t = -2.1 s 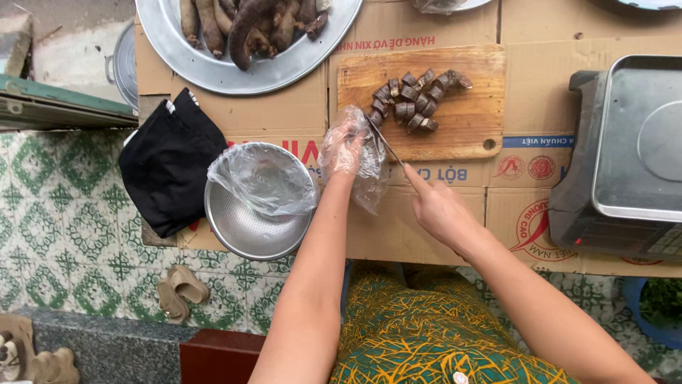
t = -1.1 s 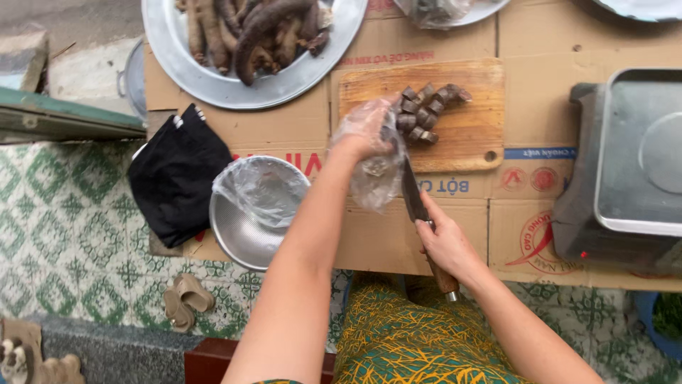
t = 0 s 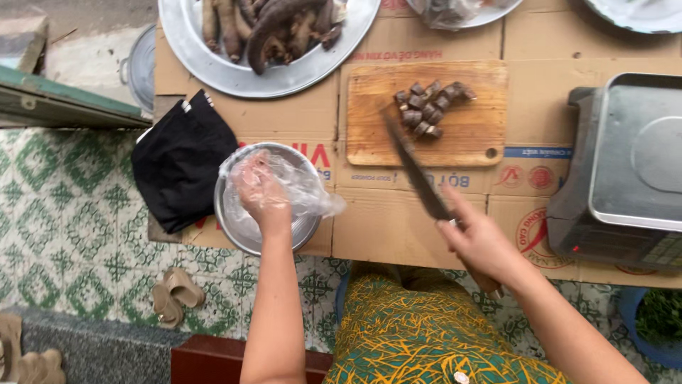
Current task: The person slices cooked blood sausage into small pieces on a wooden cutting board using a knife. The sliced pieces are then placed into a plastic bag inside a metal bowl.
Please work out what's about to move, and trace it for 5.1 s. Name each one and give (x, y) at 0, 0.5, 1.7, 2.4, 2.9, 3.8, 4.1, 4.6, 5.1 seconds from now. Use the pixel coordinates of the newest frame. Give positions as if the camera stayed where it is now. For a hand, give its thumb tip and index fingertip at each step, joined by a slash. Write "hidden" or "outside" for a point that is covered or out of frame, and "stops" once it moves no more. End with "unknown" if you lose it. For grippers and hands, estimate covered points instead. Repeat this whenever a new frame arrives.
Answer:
large knife with wooden handle: (437, 207) (508, 143) (464, 158) (338, 190) (414, 178) (446, 190) (445, 193) (469, 197) (392, 158)
small handful of dark sausage slices: (259, 179) (282, 168) stops
large handful of dark sausage slices: (429, 107) (439, 116) (441, 105) (283, 170) stops
left hand: (260, 165)/(260, 156) (446, 154)/(425, 103) (451, 104)/(435, 76) (285, 157)/(268, 154) (222, 177)/(232, 156) (209, 167)/(217, 155) (200, 167)/(204, 158) (139, 96)/(144, 88) outside
right hand: (442, 222)/(445, 183) (508, 165)/(511, 137) (456, 175)/(455, 143) (339, 201)/(328, 182) (418, 197)/(411, 165) (444, 208)/(441, 183) (447, 212)/(443, 185) (466, 213)/(466, 186) (394, 191)/(400, 156)

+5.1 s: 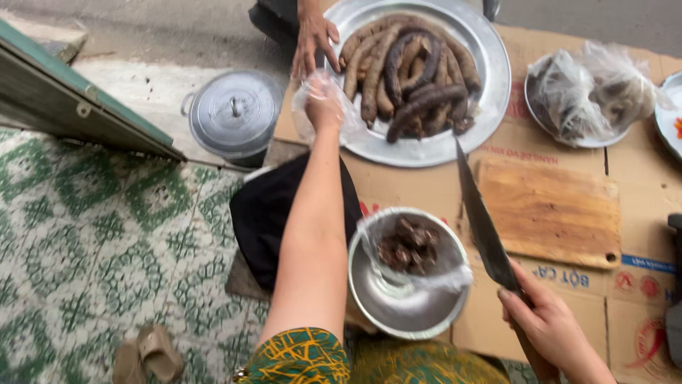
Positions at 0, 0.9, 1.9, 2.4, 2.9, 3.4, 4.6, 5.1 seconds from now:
large knife with wooden handle: (499, 267) (465, 240) (504, 317) (539, 339) (598, 340) (615, 321) (564, 344) (565, 313)
long light-brown blood sausage: (440, 70) (440, 70) (440, 70) (472, 80) (458, 160) (445, 187) (440, 191) (419, 194)
left hand: (330, 84)/(325, 75) (358, 110)/(359, 102) (390, 36)/(399, 31) (496, 33)/(506, 34) (497, 203)/(505, 204) (488, 238)/(495, 239) (449, 164)/(446, 166) (425, 196)/(426, 186)
right hand: (504, 300)/(504, 265) (462, 270)/(468, 234) (499, 355)/(511, 324) (526, 367)/(537, 336) (596, 366)/(593, 331) (619, 347)/(614, 313) (573, 375)/(566, 342) (568, 338)/(567, 311)

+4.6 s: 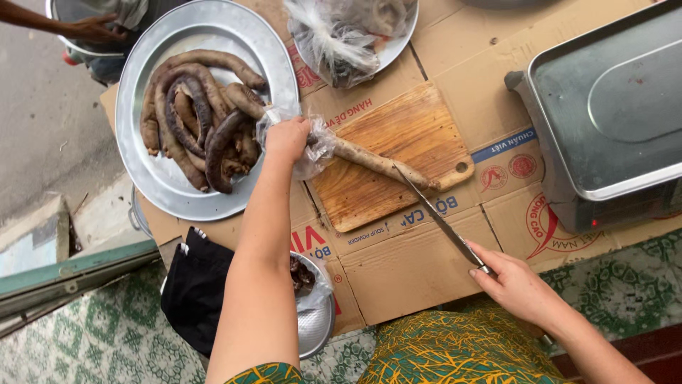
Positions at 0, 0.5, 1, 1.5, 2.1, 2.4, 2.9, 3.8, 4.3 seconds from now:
large knife with wooden handle: (461, 245) (452, 215) (470, 209) (444, 204) (434, 205) (442, 212) (435, 201) (435, 208) (429, 208)
long light-brown blood sausage: (330, 144) (309, 167) (311, 163) (306, 165) (296, 163) (296, 162) (293, 162) (293, 160) (287, 160)
left hand: (301, 132)/(304, 131) (296, 183)/(291, 173) (375, 172)/(386, 165) (372, 178)/(378, 159) (369, 194)/(362, 176) (365, 180)/(369, 163) (365, 186)/(368, 173) (363, 187)/(370, 169) (361, 189)/(367, 167)
right hand: (472, 273)/(468, 239) (456, 242)/(457, 209) (472, 241)/(477, 204) (453, 244)/(451, 204) (449, 242)/(438, 207) (458, 249)/(447, 214) (448, 230)/(437, 196) (453, 243)/(441, 209) (445, 236)/(432, 204)

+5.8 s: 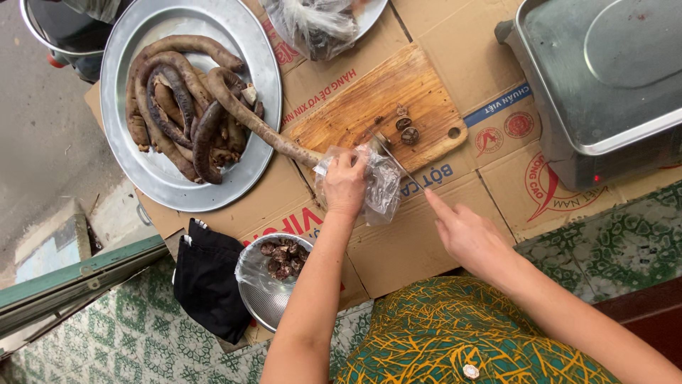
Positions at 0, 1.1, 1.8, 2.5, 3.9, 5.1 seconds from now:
large knife with wooden handle: (424, 190) (416, 188) (412, 196) (401, 184) (407, 199) (381, 172)
long light-brown blood sausage: (279, 143) (271, 146) (269, 137) (264, 136) (260, 131) (255, 128)
left hand: (356, 169)/(366, 150) (325, 180)/(330, 165) (355, 163)/(355, 147) (348, 159)/(354, 141) (350, 160)/(350, 141) (339, 166)/(347, 155)
right hand: (436, 225)/(427, 190) (421, 201)/(415, 169) (419, 211)/(421, 195) (416, 201)/(416, 195) (418, 212)/(419, 207) (394, 187)/(395, 183)

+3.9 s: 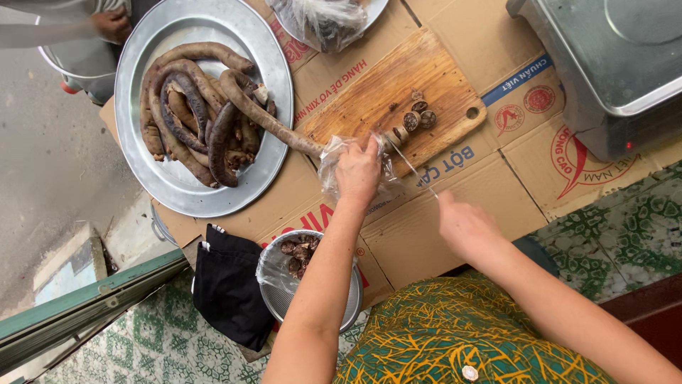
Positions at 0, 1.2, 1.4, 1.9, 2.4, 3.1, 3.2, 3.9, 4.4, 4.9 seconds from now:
large knife with wooden handle: (435, 195) (406, 167) (429, 193) (424, 185) (423, 199) (401, 178) (396, 169) (418, 201) (413, 197) (411, 192)
long light-brown blood sausage: (281, 131) (276, 129) (275, 129) (273, 127) (274, 125) (270, 125) (272, 126) (277, 123) (273, 124) (268, 121)
left hand: (373, 157)/(372, 138) (362, 164)/(370, 152) (367, 159)/(371, 152) (360, 161)/(358, 150) (360, 159)/(362, 150) (362, 163)/(361, 151) (361, 164)/(360, 153) (358, 169)/(357, 153) (365, 162)/(360, 151) (361, 162)/(353, 151)
right hand: (448, 208)/(448, 202) (422, 182)/(422, 178) (443, 206)/(443, 203) (438, 199)/(437, 195) (439, 217)/(439, 211) (415, 191)/(414, 188) (410, 184)/(410, 180) (433, 219)/(434, 212) (427, 214)/(425, 205) (423, 206)/(423, 200)

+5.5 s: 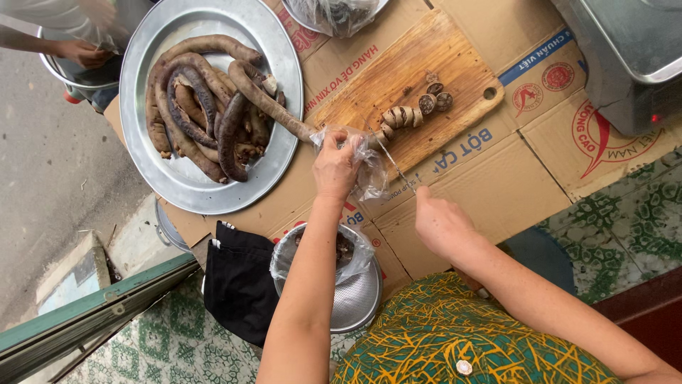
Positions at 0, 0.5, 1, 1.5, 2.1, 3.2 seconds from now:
large knife with wooden handle: (415, 193) (394, 167) (390, 160) (439, 150) (460, 134) (375, 212)
handful of light-brown sausage slices: (411, 112) (411, 112) (411, 112) (411, 112) (406, 111) (318, 206)
left hand: (362, 151)/(360, 141) (364, 149)/(360, 141) (361, 150)/(355, 138) (373, 142)/(371, 127) (395, 148)/(383, 89) (332, 215)/(292, 195)
right hand: (429, 214)/(429, 204) (405, 182)/(407, 177) (403, 177)/(403, 170) (442, 163)/(447, 155) (462, 142)/(464, 137) (383, 221)/(393, 218)

